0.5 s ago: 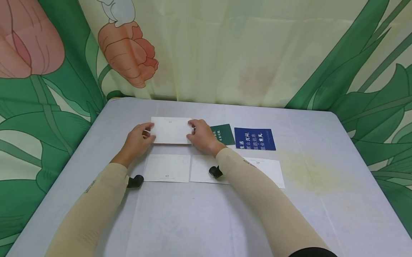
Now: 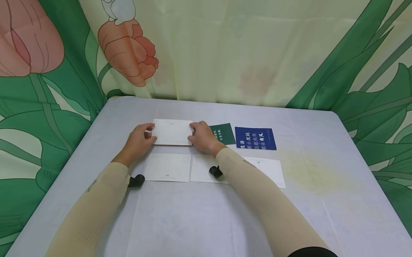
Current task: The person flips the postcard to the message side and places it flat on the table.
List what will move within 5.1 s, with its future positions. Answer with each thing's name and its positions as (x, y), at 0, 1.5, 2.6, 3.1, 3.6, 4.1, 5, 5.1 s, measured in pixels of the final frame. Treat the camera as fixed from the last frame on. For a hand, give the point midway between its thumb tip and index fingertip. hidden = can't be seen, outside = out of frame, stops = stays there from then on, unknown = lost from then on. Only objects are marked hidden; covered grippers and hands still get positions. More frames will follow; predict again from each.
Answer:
left hand: (155, 131) (156, 138) (194, 134) (203, 139) (203, 140) (199, 136) (192, 122) (192, 122)
right hand: (192, 131) (190, 137) (218, 131) (225, 135) (224, 136) (227, 138) (233, 121) (234, 120)

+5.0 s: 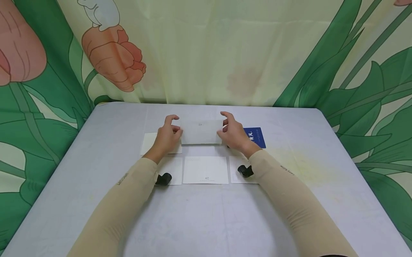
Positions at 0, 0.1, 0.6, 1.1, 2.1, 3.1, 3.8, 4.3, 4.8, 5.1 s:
green postcard with white back: (201, 132) (201, 131) (201, 131) (202, 134) (202, 139) stops
left hand: (181, 124) (181, 124) (184, 128) (186, 131) (187, 139) (186, 140) (198, 136) (218, 137) (230, 140) (233, 140)
right hand: (222, 121) (222, 121) (221, 126) (221, 130) (220, 137) (219, 139) (228, 136) (249, 135) (257, 137) (258, 139)

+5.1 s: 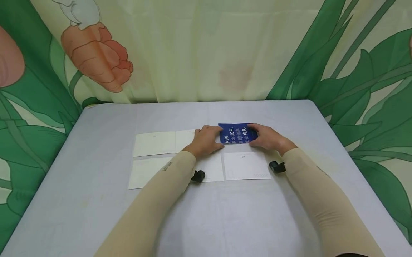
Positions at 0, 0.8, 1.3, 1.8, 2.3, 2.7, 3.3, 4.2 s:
left hand: (226, 137) (226, 131) (221, 124) (224, 126) (222, 126) (222, 129) (223, 134) (221, 135)
right hand: (251, 134) (257, 134) (262, 124) (259, 125) (258, 123) (259, 126) (255, 131) (254, 134)

